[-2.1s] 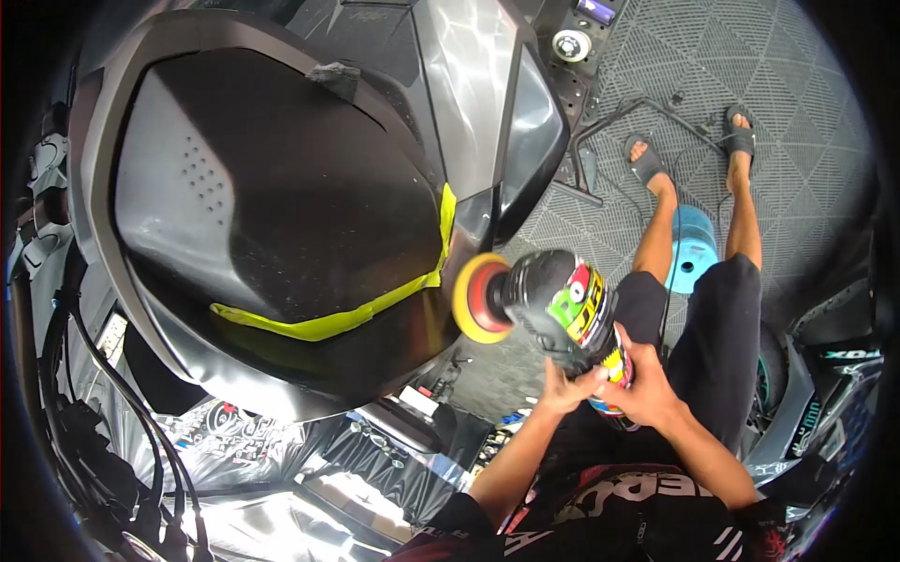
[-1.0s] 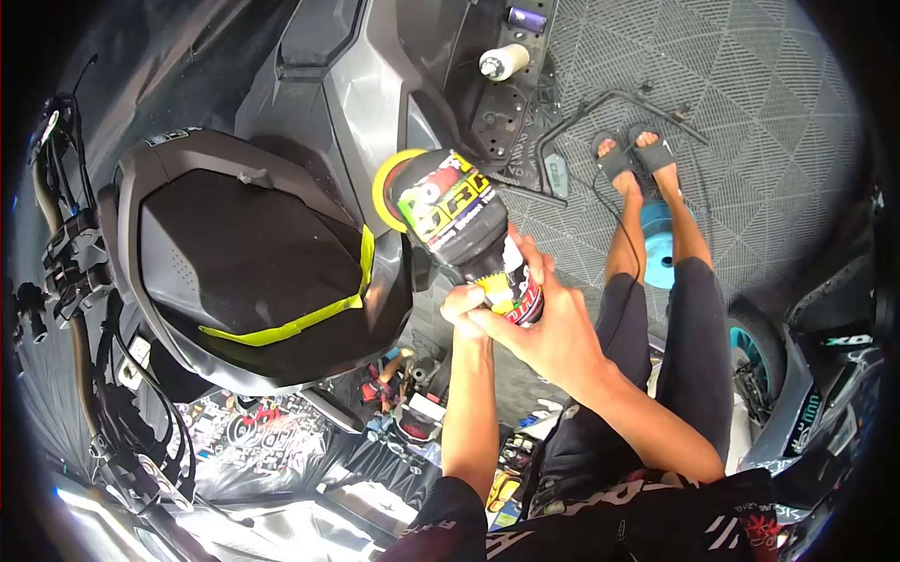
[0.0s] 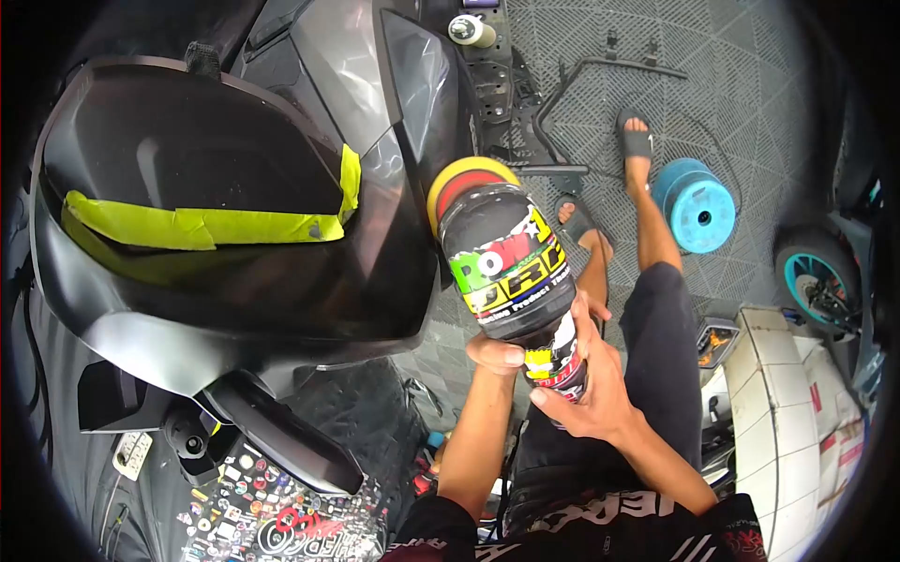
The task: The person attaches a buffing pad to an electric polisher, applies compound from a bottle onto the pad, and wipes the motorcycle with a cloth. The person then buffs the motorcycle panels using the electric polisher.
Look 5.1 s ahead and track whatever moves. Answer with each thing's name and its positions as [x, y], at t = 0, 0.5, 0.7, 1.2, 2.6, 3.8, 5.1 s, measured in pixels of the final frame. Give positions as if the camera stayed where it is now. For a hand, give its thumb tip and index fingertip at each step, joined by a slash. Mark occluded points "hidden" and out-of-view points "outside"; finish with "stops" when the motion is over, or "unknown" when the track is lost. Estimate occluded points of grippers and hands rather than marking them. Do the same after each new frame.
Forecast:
sticker-covered electric polisher with yellow pad: [517, 288] [560, 147] [570, 136] [516, 286] [496, 315] [532, 280] [533, 251]
left hand: [509, 361]/[569, 301] [525, 137]/[610, 150] [538, 103]/[615, 121] [509, 348]/[554, 307] [501, 368]/[536, 331] [577, 315]/[549, 268] [581, 302]/[570, 260]
right hand: [535, 395]/[574, 289] [574, 236]/[567, 196] [589, 210]/[560, 192] [503, 372]/[529, 299] [485, 379]/[502, 341] [544, 357]/[539, 325] [554, 332]/[545, 310]

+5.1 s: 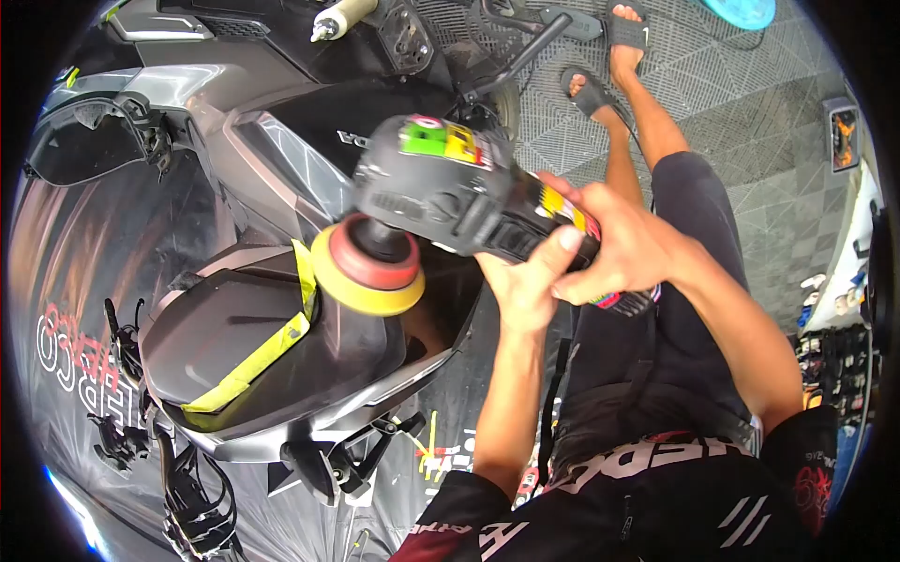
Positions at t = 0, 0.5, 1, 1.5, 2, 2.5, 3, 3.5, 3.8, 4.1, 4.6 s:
sticker-covered electric polisher with yellow pad: [478, 208] [568, 263] [546, 253] [520, 232] [519, 195] [455, 84] [503, 84] [470, 59] [505, 78] [516, 77] [509, 71]
left hand: [574, 232]/[541, 178] [619, 284]/[605, 258] [603, 286]/[592, 247] [572, 300]/[573, 209] [580, 259]/[567, 171] [501, 106]/[497, 57] [542, 99]/[531, 70] [502, 68]/[494, 39] [535, 87]/[539, 75] [541, 81]/[551, 74] [533, 75]/[544, 67]
right hand: [563, 285]/[558, 250] [605, 324]/[584, 278] [583, 322]/[576, 267] [556, 304]/[563, 239] [556, 279]/[559, 219] [512, 167]/[517, 134] [539, 148]/[550, 143] [513, 116]/[526, 107] [539, 128]/[548, 128] [541, 124]/[553, 125] [541, 117]/[558, 121]

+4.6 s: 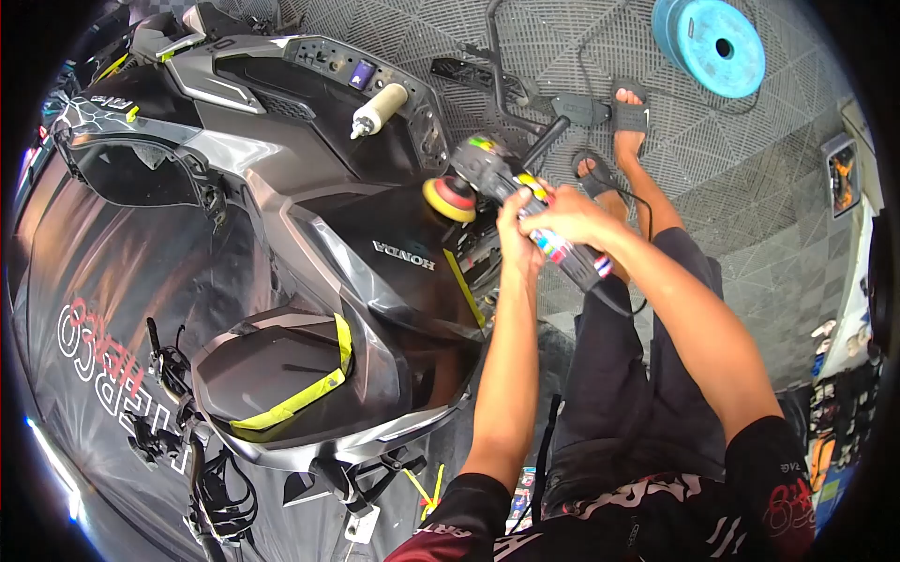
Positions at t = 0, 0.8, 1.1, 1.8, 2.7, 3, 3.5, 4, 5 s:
sticker-covered electric polisher with yellow pad: [506, 188] [470, 243] [489, 234] [498, 340] [512, 388] [498, 385] [493, 384] [527, 348] [387, 355]
left hand: [523, 193]/[535, 183] [501, 273]/[498, 214] [510, 255]/[522, 224] [526, 381]/[537, 314] [550, 434]/[557, 393] [538, 436]/[539, 367] [539, 436]/[546, 383] [566, 380]/[564, 352] [443, 418]/[416, 307]
right hand: [528, 230]/[546, 227] [500, 301]/[511, 267] [516, 292]/[536, 280] [519, 392]/[527, 344] [536, 437]/[539, 391] [528, 433]/[532, 402] [526, 440]/[533, 402] [553, 409]/[557, 370] [452, 439]/[462, 368]

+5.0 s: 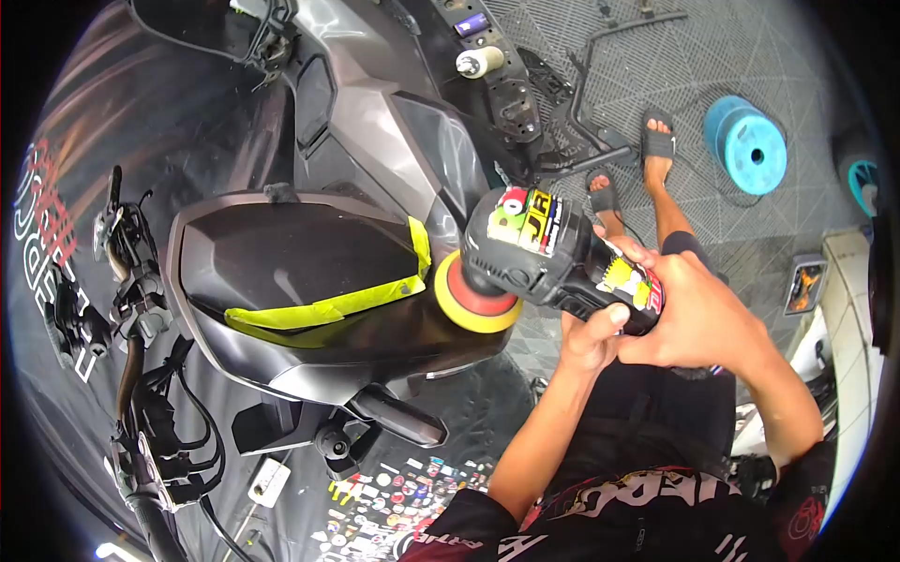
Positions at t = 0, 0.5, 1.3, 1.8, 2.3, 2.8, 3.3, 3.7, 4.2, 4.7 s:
sticker-covered electric polisher with yellow pad: [551, 261] [592, 294] [692, 405] hidden hidden hidden hidden hidden hidden hidden
black power cord: [622, 225] [622, 225] [622, 225] [622, 225] [622, 225] [622, 225] [622, 225] [622, 225] hidden [639, 501]
left hand: [624, 324]/[599, 224] [643, 348]/[631, 268] [604, 428]/[603, 379] outside [685, 555]/[695, 511] [621, 402]/[607, 386] unknown
right hand: [626, 347]/[626, 288] [642, 373]/[629, 282] [668, 465]/[679, 435] unknown

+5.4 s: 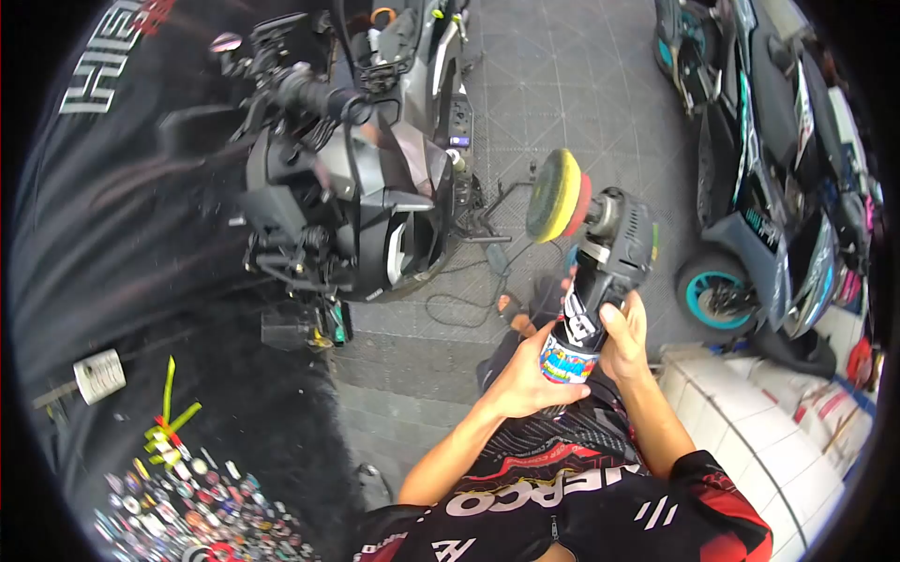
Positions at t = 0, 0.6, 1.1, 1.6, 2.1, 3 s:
sticker-covered electric polisher with yellow pad: [596, 270] [494, 223] [474, 223] [471, 259] [459, 262] [467, 257]
left hand: [586, 393]/[580, 330] [522, 260]/[513, 251] [501, 253]/[493, 253] [480, 300]/[478, 290] [458, 310]/[457, 288] [483, 287]/[476, 281]
right hand: [603, 309]/[595, 264] [491, 212]/[500, 198] [476, 207]/[477, 209] [470, 249]/[479, 243] stops

